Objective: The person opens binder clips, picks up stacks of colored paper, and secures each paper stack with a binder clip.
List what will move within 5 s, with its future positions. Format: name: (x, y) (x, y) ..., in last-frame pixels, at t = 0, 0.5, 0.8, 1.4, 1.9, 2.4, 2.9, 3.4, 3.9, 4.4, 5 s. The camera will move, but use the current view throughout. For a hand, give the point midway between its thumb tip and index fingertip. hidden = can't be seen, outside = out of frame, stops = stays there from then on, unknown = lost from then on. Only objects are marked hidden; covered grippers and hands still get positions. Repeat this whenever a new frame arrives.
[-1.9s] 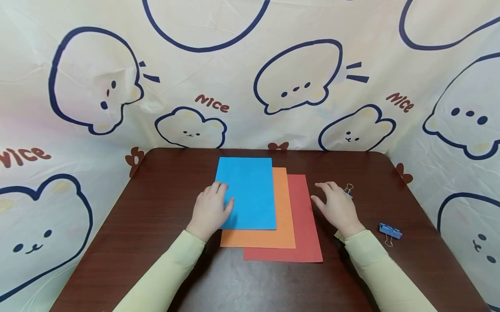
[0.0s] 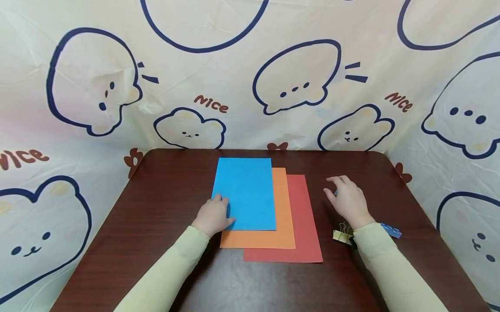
right hand: (322, 184) (335, 186) (341, 187) (342, 187) (342, 186) (340, 187) (336, 192) (334, 196) (334, 187) (333, 191) (330, 192)

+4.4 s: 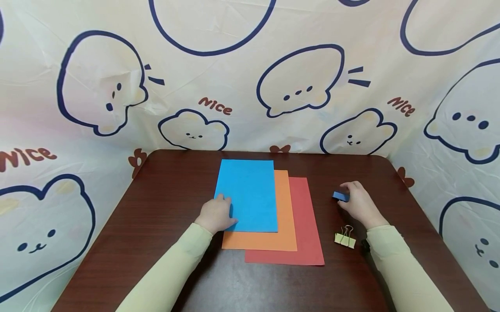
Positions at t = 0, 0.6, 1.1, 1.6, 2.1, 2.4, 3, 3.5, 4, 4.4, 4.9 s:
left hand: (228, 212) (226, 205) (221, 193) (218, 182) stops

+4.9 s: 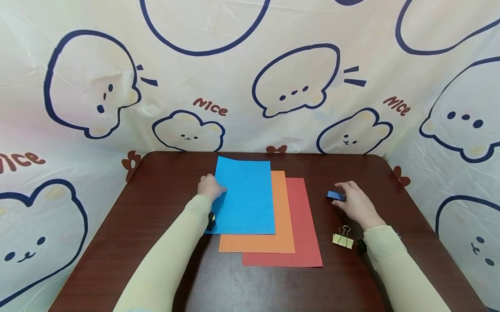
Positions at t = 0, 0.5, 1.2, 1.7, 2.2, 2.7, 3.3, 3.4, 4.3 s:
blue binder clip: (335, 196) (335, 196) (335, 195) (334, 195) (335, 195) (333, 193) (322, 188) (320, 187) (288, 176)
right hand: (330, 194) (330, 194) (329, 193) (329, 193) (329, 193) (328, 192) (318, 187) (316, 187) (284, 175)

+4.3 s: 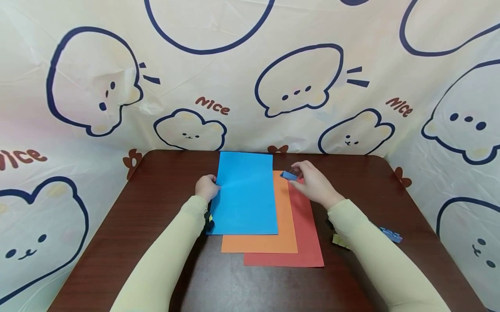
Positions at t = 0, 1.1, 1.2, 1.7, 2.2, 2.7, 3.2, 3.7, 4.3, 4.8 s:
blue binder clip: (290, 176) (265, 156) (264, 156) (259, 153) (258, 152) (258, 152) (257, 151) (256, 154) stops
right hand: (286, 175) (261, 157) (260, 156) (256, 153) (254, 150) (254, 149) (253, 149) (252, 153) stops

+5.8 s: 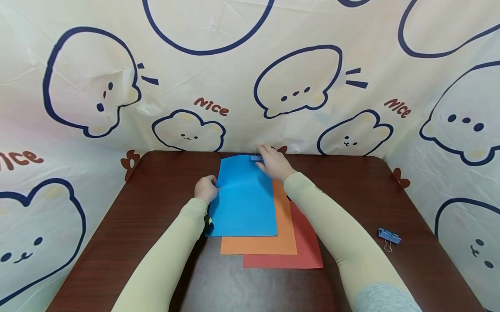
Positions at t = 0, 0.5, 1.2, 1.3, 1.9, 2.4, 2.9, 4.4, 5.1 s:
left hand: (213, 187) (213, 188) (213, 188) (213, 188) (213, 187) (212, 184) (212, 182) (243, 221) (235, 218)
right hand: (251, 155) (252, 156) (257, 166) (259, 171) (265, 199) (270, 211) (272, 216) (274, 222) (274, 223)

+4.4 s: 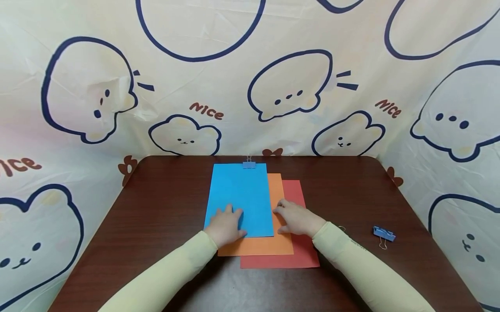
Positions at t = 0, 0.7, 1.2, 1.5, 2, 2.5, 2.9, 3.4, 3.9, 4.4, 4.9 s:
blue paper stack: (239, 198) (232, 198) (225, 196) (216, 196) (208, 195) (198, 194) (189, 193) (179, 192) (175, 192) (171, 192) (167, 191)
blue binder clip: (249, 165) (245, 164) (238, 163) (230, 163) (224, 162) (215, 162) (206, 161) (198, 160) (194, 160) (191, 160) (187, 159)
left hand: (239, 222) (231, 220) (224, 219) (216, 217) (206, 216) (197, 215) (188, 215) (178, 214) (172, 213) (167, 212) (163, 211)

